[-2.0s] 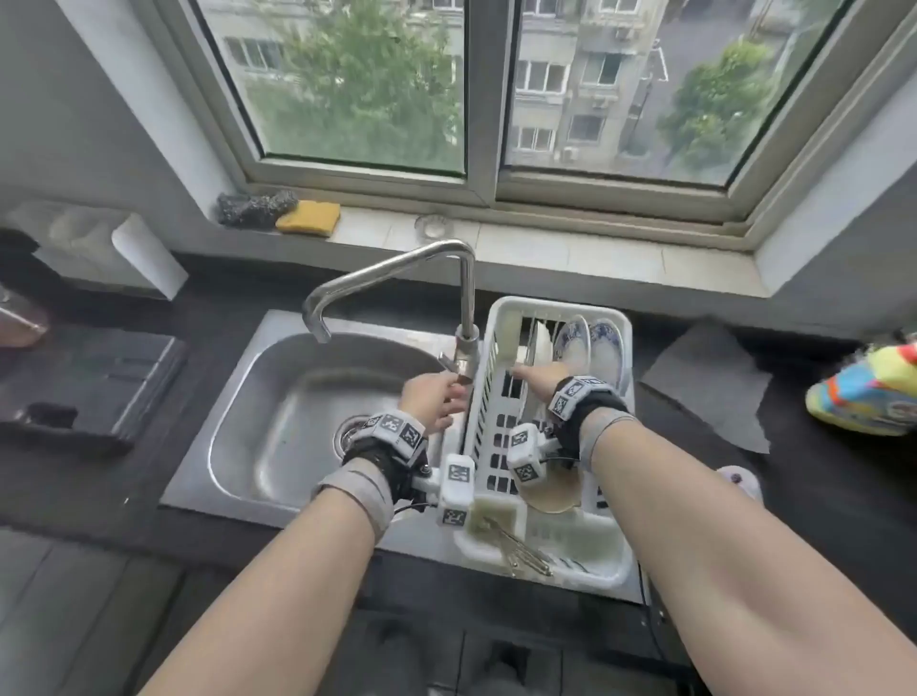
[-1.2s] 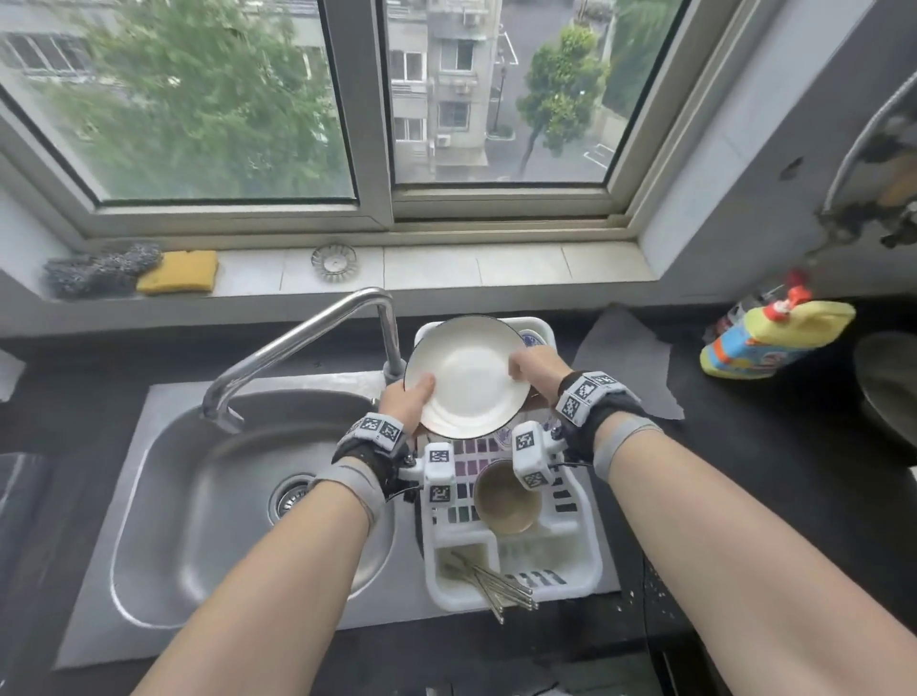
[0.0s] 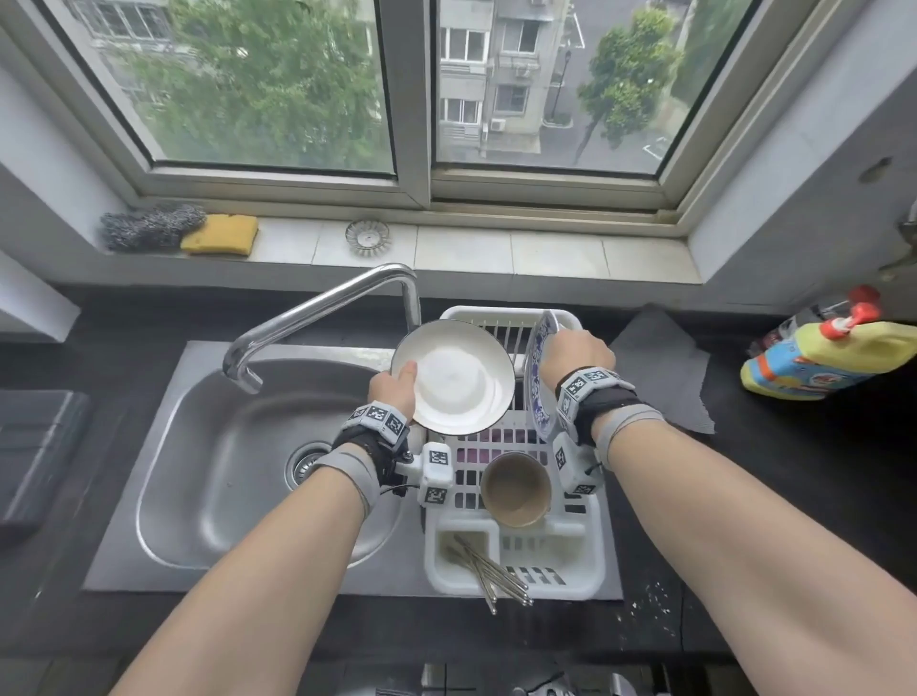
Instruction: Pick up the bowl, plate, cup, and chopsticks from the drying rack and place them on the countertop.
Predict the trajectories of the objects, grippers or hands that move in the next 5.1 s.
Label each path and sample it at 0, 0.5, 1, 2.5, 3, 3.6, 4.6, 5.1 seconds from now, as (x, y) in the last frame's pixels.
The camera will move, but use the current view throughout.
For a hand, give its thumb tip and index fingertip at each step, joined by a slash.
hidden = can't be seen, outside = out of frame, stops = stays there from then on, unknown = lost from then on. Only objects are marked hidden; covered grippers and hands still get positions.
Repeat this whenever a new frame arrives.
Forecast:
white plate with dark rim: (453, 376) (470, 377) (470, 372) (487, 358) (454, 408) (429, 436) (403, 495) (364, 521)
blue-patterned plates: (542, 373) (544, 380) (557, 377) (487, 413) (460, 468) (429, 488) (415, 542) (386, 576)
brown bowl: (516, 489) (516, 489) (516, 489) (516, 489) (516, 489) (531, 435) (416, 461) (376, 490)
left hand: (412, 362)/(402, 382) (429, 360)/(418, 376) (431, 355)/(422, 377) (462, 376)/(459, 381) (436, 432)/(426, 432) (410, 460)/(395, 459) (369, 517)/(369, 502) (330, 549)/(335, 528)
right hand: (559, 358)/(558, 362) (570, 366)/(571, 344) (572, 358)/(582, 371) (521, 365)/(530, 348) (526, 440)/(522, 433) (555, 428)/(556, 429) (469, 409)/(476, 437) (449, 579)/(490, 550)

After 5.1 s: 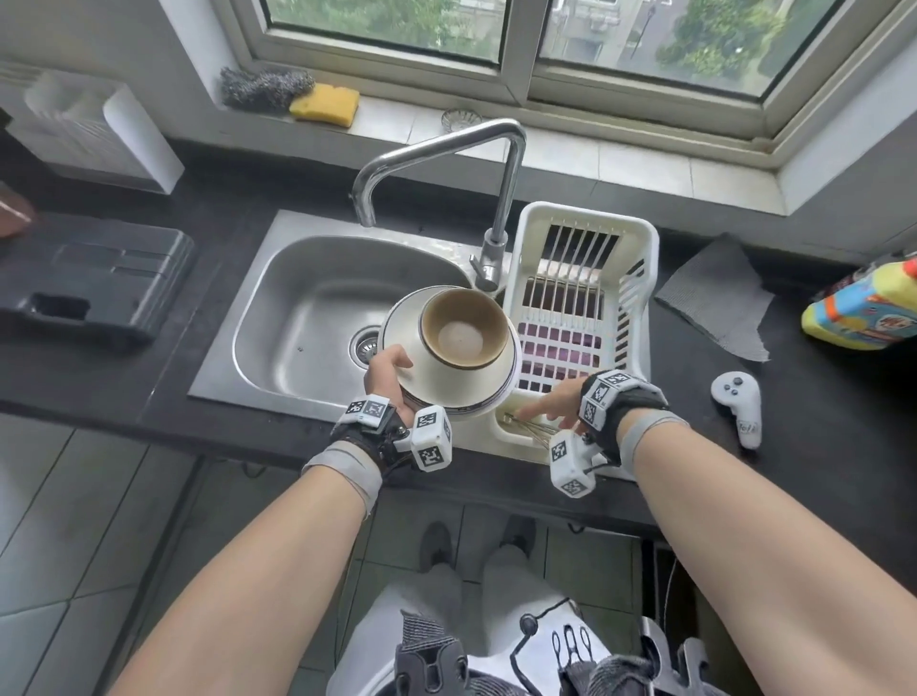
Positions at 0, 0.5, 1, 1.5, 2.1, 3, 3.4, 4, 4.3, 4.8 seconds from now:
white plate with dark rim: (447, 356) (450, 369) (546, 381) (835, 515) outside outside outside outside outside outside
blue-patterned plates: (458, 408) (460, 422) (545, 441) (811, 585) outside outside outside outside outside outside
brown bowl: (463, 329) (469, 342) (587, 361) outside outside outside outside outside outside outside
bunch of metal chopsticks: (527, 425) (526, 419) (600, 424) (894, 522) outside outside outside outside outside outside
left hand: (419, 369)/(418, 362) (422, 381)/(416, 376) (507, 388)/(500, 389) (756, 480)/(772, 487) outside outside outside outside outside outside
right hand: (513, 418)/(546, 414) (539, 420)/(543, 424) (614, 448)/(620, 447) (916, 579)/(882, 558) outside outside outside outside outside outside

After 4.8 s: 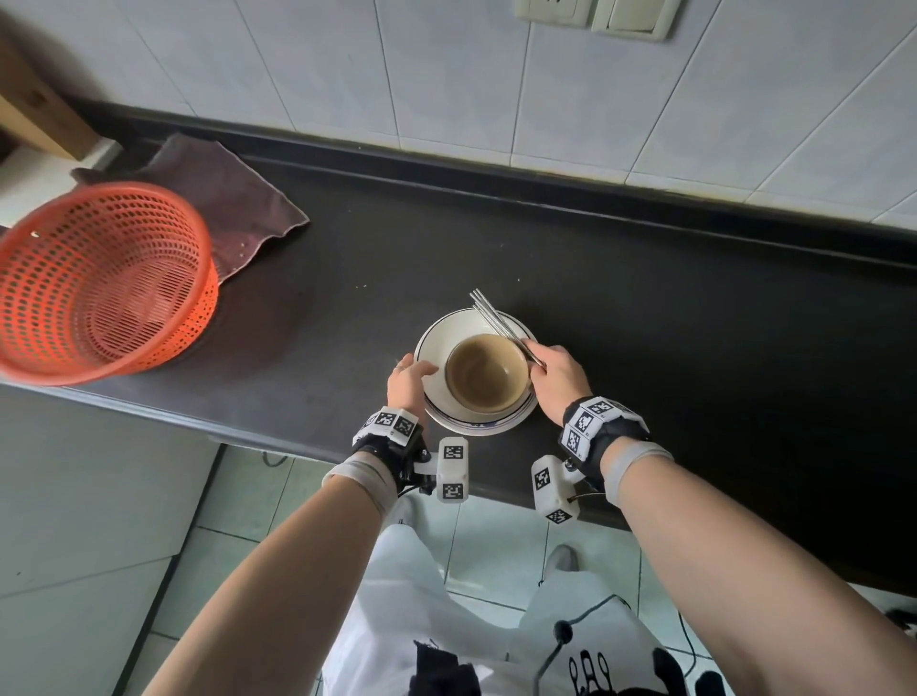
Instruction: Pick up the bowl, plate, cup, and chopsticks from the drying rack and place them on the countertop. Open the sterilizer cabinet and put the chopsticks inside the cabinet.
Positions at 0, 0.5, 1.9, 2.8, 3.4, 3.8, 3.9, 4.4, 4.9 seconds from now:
bunch of metal chopsticks: (503, 324) (497, 329) (519, 409) stops
left hand: (439, 372)/(416, 371) (428, 365)/(424, 353) (483, 111)/(499, 117) unknown
right hand: (536, 362)/(527, 338) (535, 368)/(524, 342) (736, 98)/(687, 107) unknown

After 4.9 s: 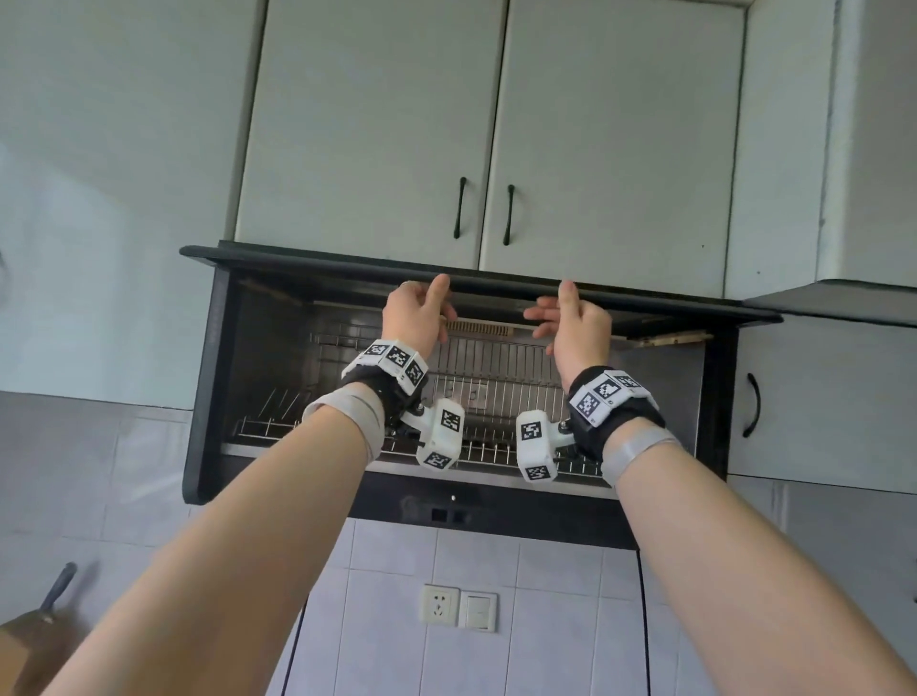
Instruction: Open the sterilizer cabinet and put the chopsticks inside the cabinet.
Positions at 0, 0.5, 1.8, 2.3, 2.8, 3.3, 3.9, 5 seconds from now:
left hand: (441, 275)/(447, 297) (441, 277)/(449, 299) outside outside outside outside outside outside
right hand: (569, 283)/(539, 307) (573, 287)/(537, 309) outside outside outside outside outside outside

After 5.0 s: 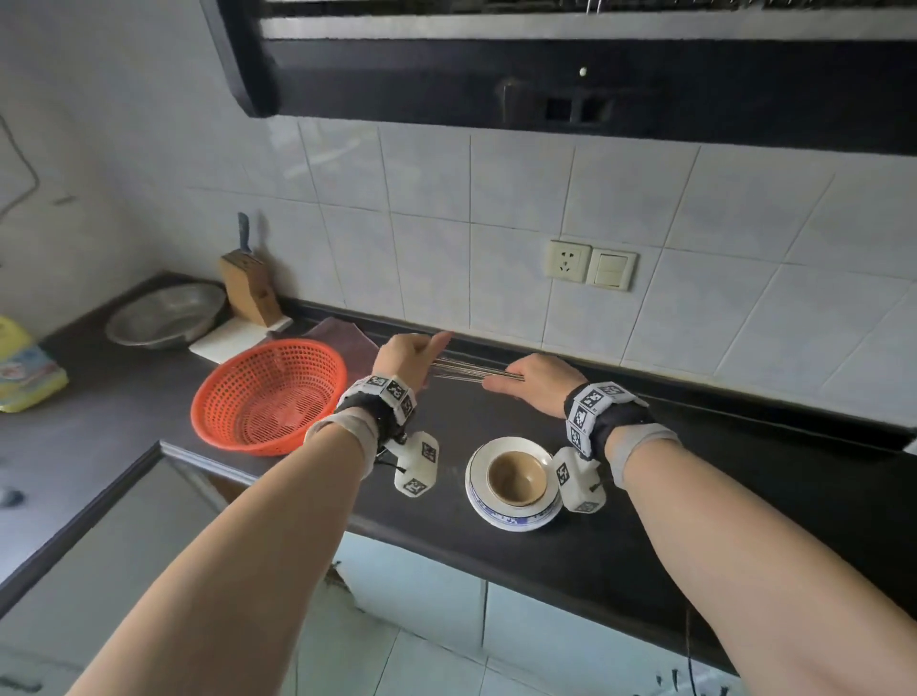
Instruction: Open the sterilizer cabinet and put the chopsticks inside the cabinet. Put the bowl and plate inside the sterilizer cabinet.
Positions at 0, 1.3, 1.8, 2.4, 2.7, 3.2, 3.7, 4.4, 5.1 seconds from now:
bunch of metal chopsticks: (474, 370) outside outside outside outside outside outside outside outside
left hand: (448, 331)/(432, 368) outside outside outside outside outside outside outside outside
right hand: (481, 379)/(525, 396) outside outside outside outside outside outside outside outside

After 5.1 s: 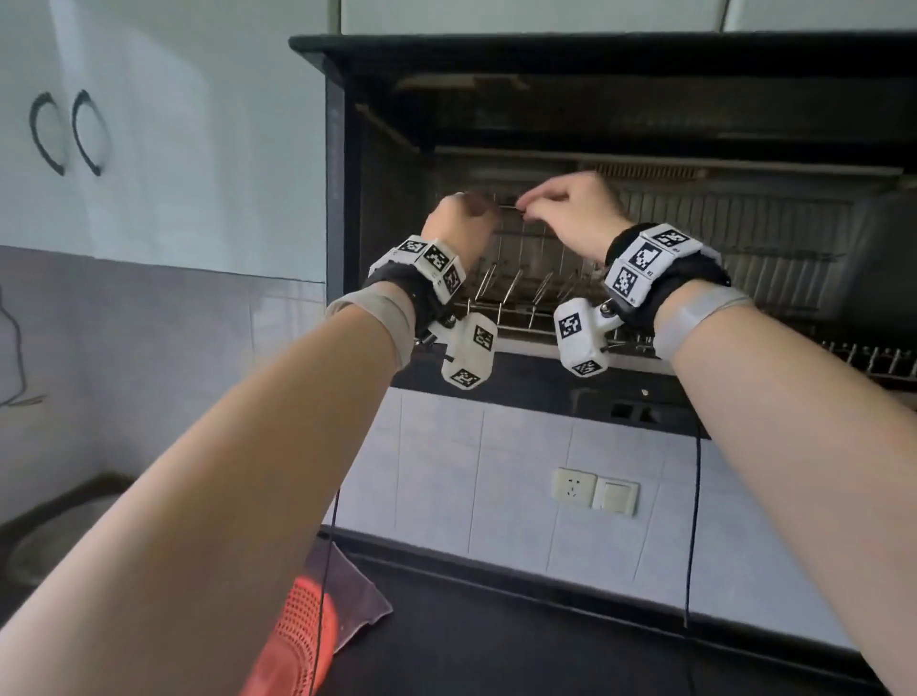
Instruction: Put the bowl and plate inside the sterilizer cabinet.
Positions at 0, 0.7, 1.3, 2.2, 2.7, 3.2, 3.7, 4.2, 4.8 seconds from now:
brown bowl: hidden outside outside outside outside (898, 579) (907, 293) (782, 196) (762, 264)
white bowl with blue pattern: hidden hidden hidden outside outside (772, 562) (786, 346) (708, 267) (665, 282)
left hand: (490, 214)/(501, 217) (502, 643)/(504, 663) outside (559, 681)/outside outside (769, 480)/(742, 506) (757, 312)/(737, 315) (688, 232)/(670, 241) (684, 272)/(641, 274)
right hand: (530, 207)/(516, 207) (577, 638)/(572, 665) outside outside outside (861, 558)/(846, 598) (877, 312)/(844, 332) (786, 223)/(770, 228) (770, 268)/(761, 276)

